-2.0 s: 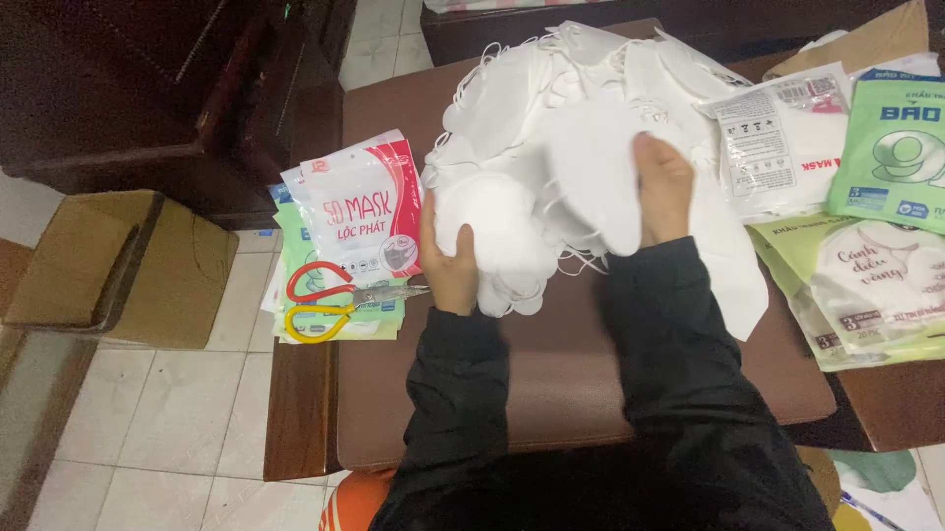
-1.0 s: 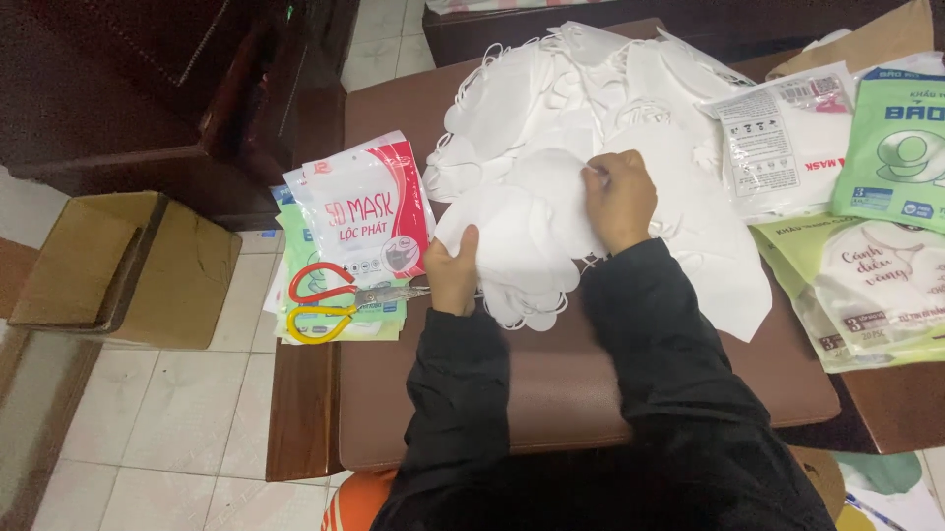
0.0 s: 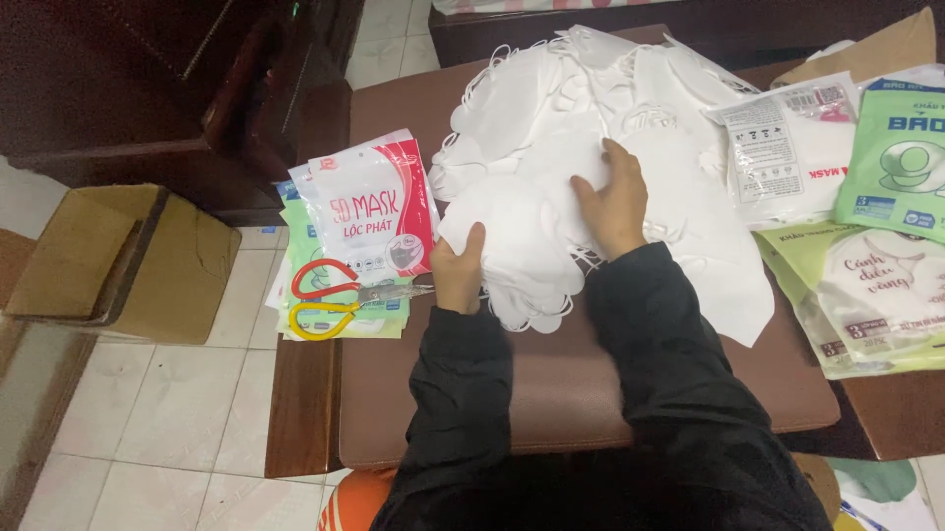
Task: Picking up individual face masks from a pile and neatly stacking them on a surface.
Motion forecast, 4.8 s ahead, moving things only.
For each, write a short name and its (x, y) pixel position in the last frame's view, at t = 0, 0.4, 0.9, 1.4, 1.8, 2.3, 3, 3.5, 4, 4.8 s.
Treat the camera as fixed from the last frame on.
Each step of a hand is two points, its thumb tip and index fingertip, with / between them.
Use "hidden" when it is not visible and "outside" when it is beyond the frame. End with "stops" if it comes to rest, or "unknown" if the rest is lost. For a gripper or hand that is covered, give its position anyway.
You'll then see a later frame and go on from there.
stack of white face masks: (506, 236) (504, 235) (501, 238) (502, 228) (504, 228) (507, 228) (448, 214) (450, 215) (445, 222) (482, 239)
white face mask: (573, 155) (586, 147) (501, 220) (498, 218) hidden hidden hidden hidden hidden hidden
white face mask: hidden hidden (647, 179) (642, 180) (599, 171) (508, 213) hidden hidden hidden hidden
white face mask: hidden hidden hidden hidden hidden hidden (534, 230) (531, 236) (570, 176) (536, 194)
left hand: (476, 224)/(466, 214) (476, 223)/(465, 213) (481, 223)/(469, 213) (480, 221)/(468, 209) (487, 217)/(450, 204) (505, 228)/(480, 205) (440, 228)/(434, 210) (436, 226)/(419, 204) (431, 228)/(424, 212) (452, 220)/(453, 212)
right hand: (577, 178)/(606, 142) (622, 145)/(629, 143) (534, 212)/(549, 222) (663, 181)/(709, 148) (631, 158)/(636, 153) (535, 190)/(564, 161) (538, 214)/(557, 178) (535, 239)/(547, 195) (600, 173)/(605, 169) (590, 170)/(587, 189)

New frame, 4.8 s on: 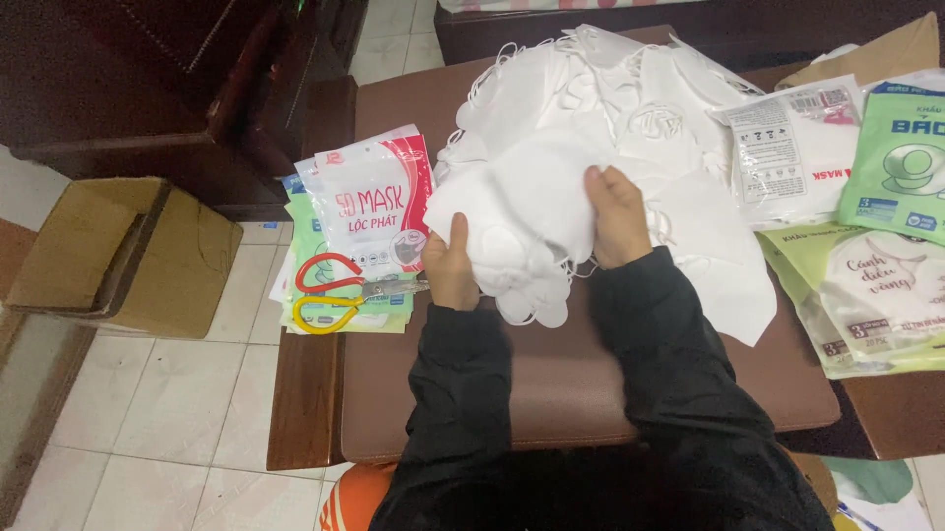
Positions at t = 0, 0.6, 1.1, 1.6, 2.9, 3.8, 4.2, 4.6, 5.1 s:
stack of white face masks: (484, 236) (505, 233) (447, 221) (449, 221) (468, 216) (482, 225) (453, 212) (455, 219) (498, 233)
white face mask: (539, 192) (506, 219) hidden hidden hidden hidden hidden hidden hidden
white face mask: hidden hidden (523, 244) (527, 248) (531, 255) (487, 219) hidden hidden hidden
white face mask: hidden hidden hidden hidden hidden hidden (531, 249) (564, 196) (506, 222)
left hand: (454, 217)/(455, 209) (471, 213)/(442, 181) (415, 221)/(407, 204) (421, 221)/(416, 206) (452, 223)/(424, 193) (455, 219)/(457, 219) (438, 219)/(406, 203) (443, 227)/(444, 212) (473, 220)/(481, 220)
right hand: (592, 168)/(590, 187) (544, 190)/(549, 204) (525, 246)/(545, 204) (543, 232)/(551, 216) (537, 234)/(542, 220) (546, 195)/(548, 192) (537, 237)/(549, 205) (614, 166)/(618, 162) (565, 185)/(568, 184)

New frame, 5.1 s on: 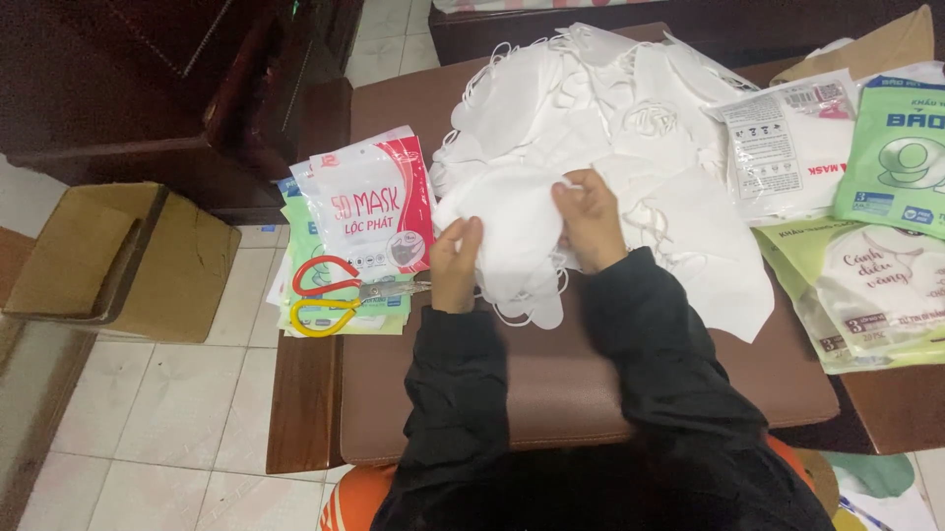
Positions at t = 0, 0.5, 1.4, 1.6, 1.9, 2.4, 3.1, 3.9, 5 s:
stack of white face masks: (495, 233) (444, 219) (491, 226) (460, 219) (443, 218) (454, 222) (449, 218) (475, 234) (427, 229)
white face mask: (502, 221) (442, 215) hidden hidden hidden hidden hidden hidden hidden
white face mask: hidden (537, 219) (491, 219) (457, 211) hidden hidden hidden hidden hidden
white face mask: hidden hidden hidden (534, 248) (528, 244) (569, 163) (446, 214) hidden hidden
white face mask: hidden hidden hidden hidden hidden (536, 269) (531, 265) (543, 225) (420, 225)
left hand: (469, 220)/(477, 220) (416, 219)/(418, 216) (469, 215)/(467, 213) (428, 219)/(430, 222) (406, 221)/(406, 218) (427, 221)/(419, 215) (414, 219)/(414, 214) (445, 221)/(447, 216) (388, 216)/(407, 200)
right hand: (561, 184)/(563, 182) (547, 228)/(565, 178) (513, 223)/(528, 195) (547, 201)/(554, 184) (529, 236)/(544, 195) (619, 160)/(616, 163) (531, 247)/(549, 213) (589, 194)/(587, 184) (520, 237)/(521, 221)

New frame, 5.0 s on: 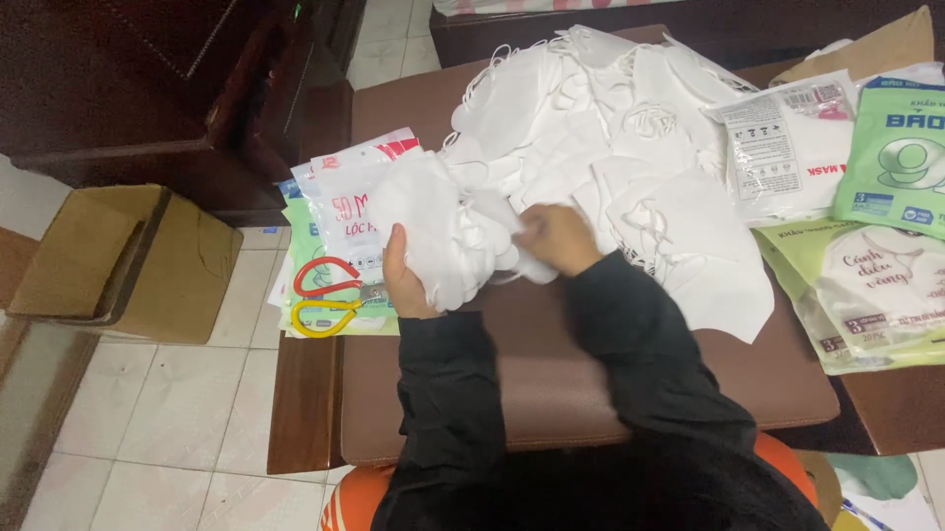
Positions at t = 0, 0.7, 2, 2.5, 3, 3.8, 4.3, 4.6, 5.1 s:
stack of white face masks: (431, 229) (504, 228) (538, 232) (528, 237) (535, 251) (531, 232) (528, 242) stops
white face mask: hidden hidden hidden hidden (726, 252) (686, 257) (627, 231) (550, 239) (541, 235)
left hand: (393, 215)/(412, 199) (481, 214)/(474, 206) (514, 210)/(500, 204) (502, 239)/(502, 202) (530, 226)/(522, 230) (509, 218)/(502, 209) (525, 236)/(509, 210) (524, 235)/(510, 212) (515, 218)/(517, 214)
right hand: (524, 237)/(525, 221) (527, 227)/(535, 205) (563, 192)/(559, 198) (556, 209)/(563, 194) (554, 205)/(555, 197) (694, 254)/(705, 234) (611, 184)/(607, 187) (551, 179)/(552, 184) (559, 174)/(560, 153)

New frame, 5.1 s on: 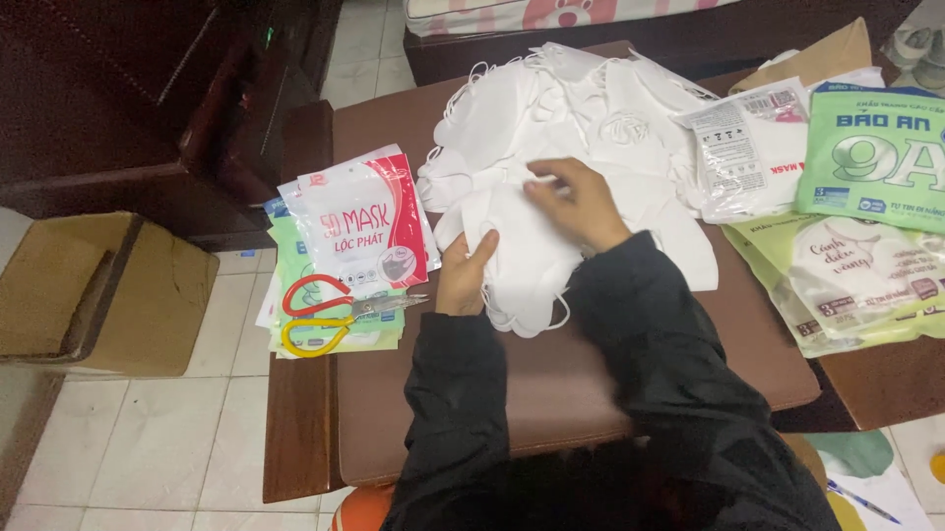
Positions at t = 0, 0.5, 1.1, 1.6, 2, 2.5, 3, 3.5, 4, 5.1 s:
white face mask: hidden (654, 229) (650, 225) (615, 212) (512, 245) (510, 238) hidden hidden hidden hidden
white face mask: hidden hidden hidden hidden (664, 246) (651, 255) (618, 247) (509, 241) (505, 245) hidden
white face mask: hidden hidden hidden hidden hidden hidden hidden (641, 210) (619, 210) (516, 231)
left hand: (490, 232)/(492, 228) (502, 237)/(495, 232) (484, 230)/(474, 223) (486, 231)/(477, 225) (509, 239)/(499, 231) (490, 232)/(481, 224) (485, 226)/(473, 222) (492, 232)/(473, 221) (486, 237)/(485, 220) (472, 219)/(487, 218)
right hand: (530, 188)/(530, 168) (520, 210)/(525, 204) (667, 223)/(699, 197) (643, 198)/(650, 184) (511, 210)/(516, 195) (655, 242)/(688, 214) (629, 229)/(635, 217) (529, 195)/(537, 176) (632, 211)/(648, 189) (525, 218)/(532, 206)

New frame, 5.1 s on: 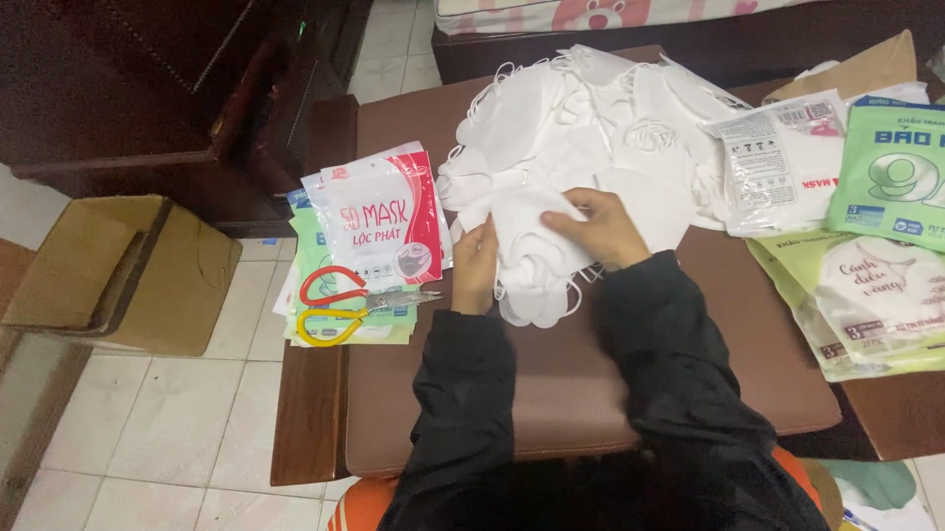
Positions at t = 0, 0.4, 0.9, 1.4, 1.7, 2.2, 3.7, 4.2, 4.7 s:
stack of white face masks: (520, 258) (520, 265) (523, 256) (517, 250) (518, 249) (522, 248) (508, 242) (516, 254) (512, 251)
small bunch of white face masks: (650, 207) (650, 207) (650, 207) (650, 207) (633, 215) (631, 217) (650, 182) (559, 210) (569, 213)
left hand: (490, 219)/(506, 219) (492, 225)/(505, 229) (467, 211)/(491, 210) (491, 222)/(489, 221) (495, 221)/(492, 218) (500, 219)/(490, 223) (473, 226)/(443, 204) (491, 222)/(505, 214) (494, 229)/(487, 207)
right hand: (544, 220)/(552, 209) (539, 197)/(545, 188) (530, 209)/(544, 206) (639, 216)/(671, 183) (637, 217)/(659, 200) (633, 221)/(663, 203) (663, 180)/(665, 158) (592, 192)/(594, 178) (585, 208)/(594, 198)

